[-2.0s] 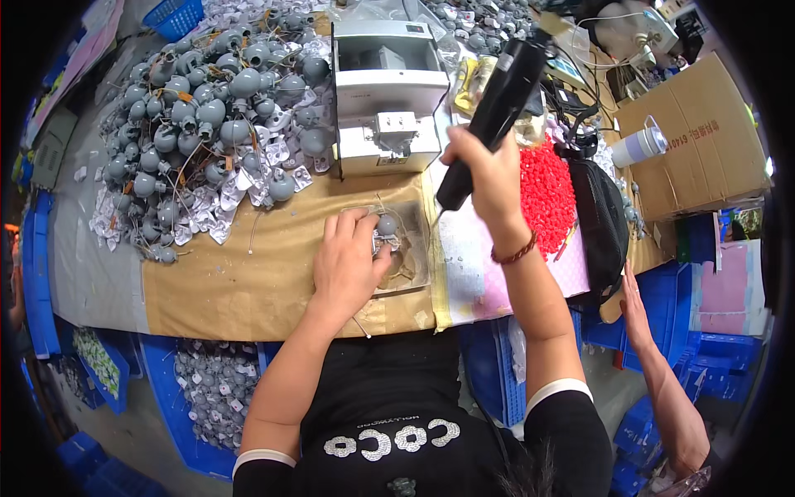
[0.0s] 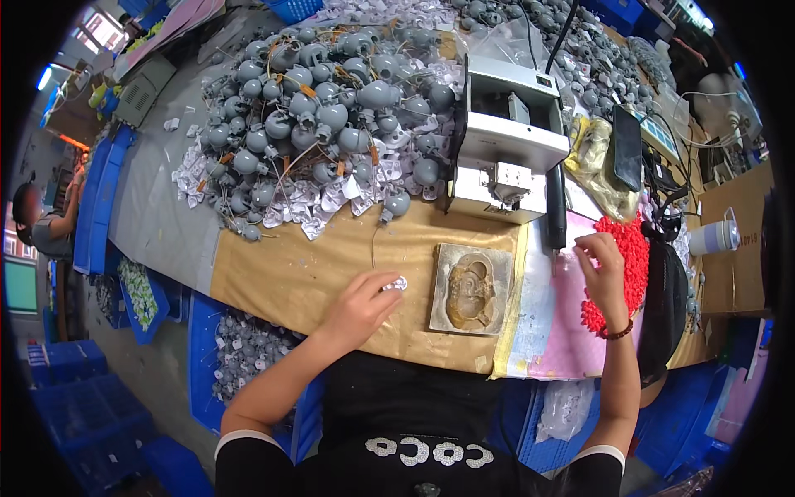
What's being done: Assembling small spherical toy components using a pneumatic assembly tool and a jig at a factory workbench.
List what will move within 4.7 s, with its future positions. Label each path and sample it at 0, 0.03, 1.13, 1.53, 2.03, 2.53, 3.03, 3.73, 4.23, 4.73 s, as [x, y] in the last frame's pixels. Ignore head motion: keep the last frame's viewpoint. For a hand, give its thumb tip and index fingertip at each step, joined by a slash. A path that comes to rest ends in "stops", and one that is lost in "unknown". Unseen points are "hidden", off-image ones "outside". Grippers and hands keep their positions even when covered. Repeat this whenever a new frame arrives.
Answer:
gray two-ball toy part: [379, 96] [379, 96] [372, 67] outside [344, 73] [383, 222] [372, 237] [426, 323] [441, 321] [449, 305]
small white plastic plate: [395, 285] [395, 283] [470, 281] stops
small red plastic piece: [575, 247] [568, 250] [504, 276] [475, 287] [472, 283] stops
left hand: [393, 302]/[399, 292] [397, 303]/[402, 292] [367, 79]/[365, 41] [330, 10]/outside [327, 150]/outside [386, 285]/[410, 190] [387, 288]/[408, 209] [438, 354]/[450, 313] [459, 336]/[450, 302] [461, 319]/[454, 291]
right hand: [579, 254]/[580, 245] [572, 257]/[573, 249] [474, 297]/[471, 286] [475, 293]/[480, 286] [474, 295]/[475, 287] [477, 296]/[479, 285] [473, 298]/[472, 289] [484, 338]/[470, 309] [477, 326]/[470, 309] [481, 303]/[471, 288]

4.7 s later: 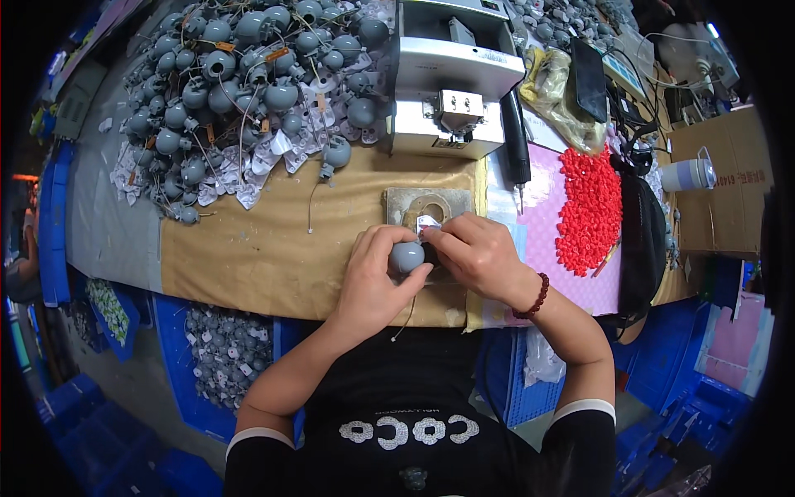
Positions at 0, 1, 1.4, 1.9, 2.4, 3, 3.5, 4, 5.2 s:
black electric screwdriver: [514, 137] [514, 137] [514, 137] [514, 137] [512, 135] [641, 99] [525, 62] [558, 149] [521, 113]
gray two-ball toy part: [407, 257] [417, 234] [429, 227] [426, 222] [435, 220] [433, 221] [435, 223] [430, 218] [436, 229]
left hand: [422, 271]/[408, 241] [411, 255]/[423, 233] [414, 253]/[422, 237] [419, 250]/[426, 234] [425, 239]/[429, 212] [424, 241]/[429, 212] [426, 239]/[428, 212] [427, 237]/[432, 209] [425, 244]/[426, 222]
right hand: [442, 251]/[427, 235] [476, 237]/[475, 210] [453, 233]/[447, 198] [437, 231]/[444, 191] [501, 140]/[516, 116] [554, 87]/[606, 29] [448, 95]/[474, 45] [439, 193]/[458, 174] [514, 145]/[527, 123]

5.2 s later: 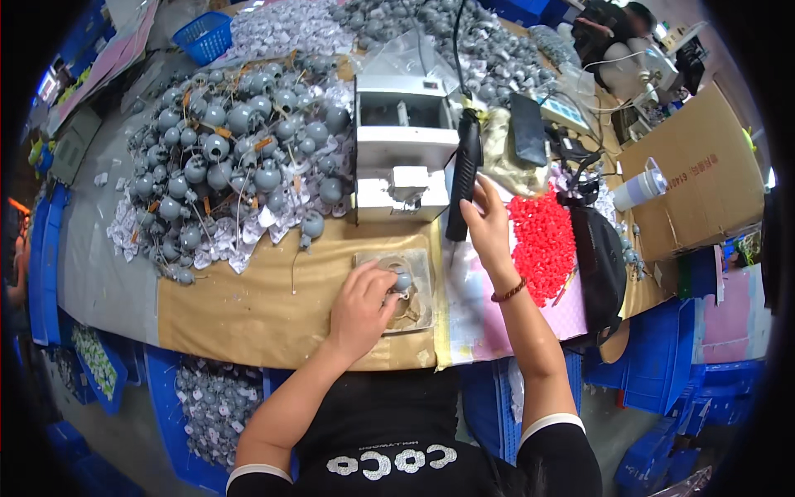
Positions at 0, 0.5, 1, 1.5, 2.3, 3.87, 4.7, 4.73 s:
black electric screwdriver: [465, 174] [458, 197] stops
gray two-ball toy part: [312, 225] [312, 225] [312, 225] [312, 225] [312, 225] [374, 331] [394, 283] [394, 283]
small white plastic plate: hidden hidden hidden [252, 277] [394, 283] stops
small red plastic piece: hidden hidden hidden hidden [427, 261] hidden [400, 284] [400, 284]
left hand: [393, 296]/[391, 277] [395, 297]/[393, 277] [237, 351]/[228, 339] [257, 288]/[248, 281] [387, 289]/[384, 262] [382, 343]/[387, 321] [387, 309]/[389, 287] [387, 309]/[389, 287]
right hand: [461, 202]/[472, 181] [407, 241]/[401, 236] [519, 226]/[516, 217] [522, 231]/[521, 227] [442, 277]/[434, 266] [414, 298]/[392, 283] [444, 283]/[443, 265] [443, 280]/[444, 261]

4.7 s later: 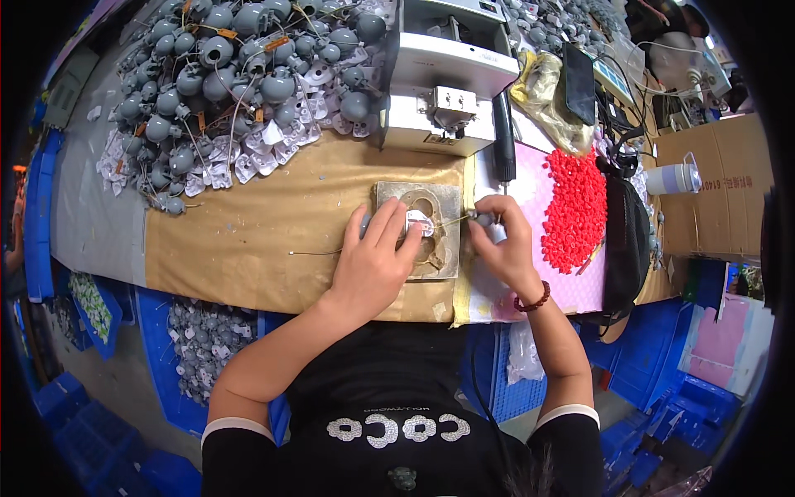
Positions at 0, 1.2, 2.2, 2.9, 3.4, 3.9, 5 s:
black electric screwdriver: [503, 137] [503, 137] [639, 119] [532, 106] [556, 152] [505, 197] [506, 95]
gray two-ball toy part: [416, 224] [417, 208] [418, 216] [421, 211] [415, 203] [424, 213] [418, 209]
left hand: [405, 254]/[411, 228] [409, 241]/[409, 222] [410, 237]/[414, 211] [415, 233]/[415, 209] [417, 233]/[418, 210] [416, 225]/[418, 203] [418, 214]/[415, 190]
right hand: [471, 227]/[476, 207] [429, 219]/[420, 189] [550, 111]/[599, 64] [433, 136]/[461, 113] [426, 201]/[446, 176] [433, 213]/[459, 161] [489, 133]/[494, 118]

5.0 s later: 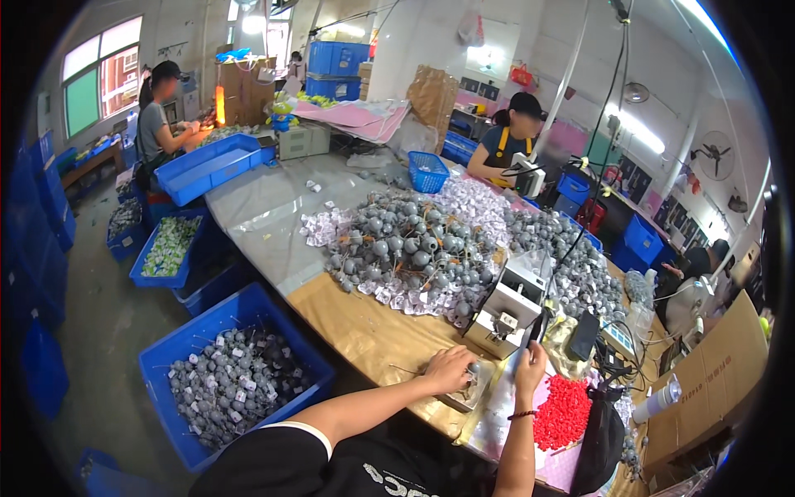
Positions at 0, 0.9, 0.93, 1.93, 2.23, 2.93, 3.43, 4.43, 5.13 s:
gray two-ball toy part: hidden hidden hidden hidden hidden hidden hidden [472, 332] [453, 374]
small white plastic plate: hidden hidden hidden hidden [450, 326] [457, 368] [467, 374] [484, 344] [469, 365]
small red plastic piece: hidden hidden hidden hidden hidden [540, 383] [474, 372] [483, 343] hidden
left hand: [468, 374]/[473, 361] [452, 374]/[467, 367] [448, 372]/[465, 367] [454, 323]/[457, 311] [446, 333]/[452, 320] [450, 373]/[454, 363] [461, 382]/[470, 369] [475, 340]/[479, 326] [454, 384]/[452, 367]
right hand: [523, 356]/[529, 349] [501, 353]/[497, 352] [505, 355]/[502, 353] [554, 399]/[555, 399] [552, 400]/[554, 400] [538, 392]/[538, 386] [472, 378]/[478, 374] [483, 358]/[505, 327] [470, 383]/[470, 371]

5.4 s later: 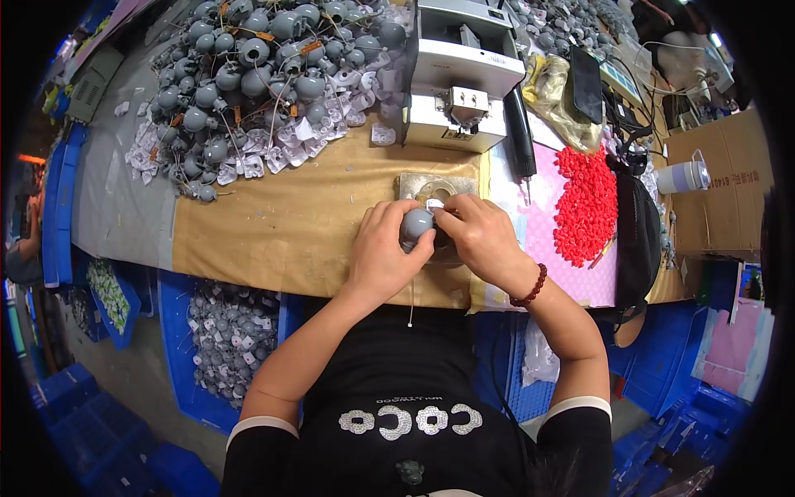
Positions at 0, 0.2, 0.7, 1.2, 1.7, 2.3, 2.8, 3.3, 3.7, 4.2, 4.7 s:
black electric screwdriver: [518, 134] [518, 134] [518, 134] [518, 134] [518, 134] [518, 134] [518, 134] [510, 112] [638, 114] [506, 24] [528, 119]
gray two-ball toy part: [417, 224] [419, 222] [431, 206] [427, 217] [421, 214] [428, 210] [425, 205] [441, 202] stops
left hand: [426, 235]/[415, 207] [422, 231]/[418, 202] [426, 233]/[435, 212] [420, 230]/[435, 217] [417, 235]/[435, 216] [419, 234]/[431, 221] [425, 229]/[432, 209] [432, 222]/[436, 199] stops
right hand: [450, 233]/[443, 220] [451, 236]/[440, 219] [472, 229]/[460, 212] [483, 232]/[484, 217] [477, 210]/[476, 204] [448, 217]/[440, 191] [447, 208]/[435, 174] [510, 126]/[526, 107] [574, 115]/[617, 83] [456, 39]/[477, 23] [448, 161]/[475, 130]

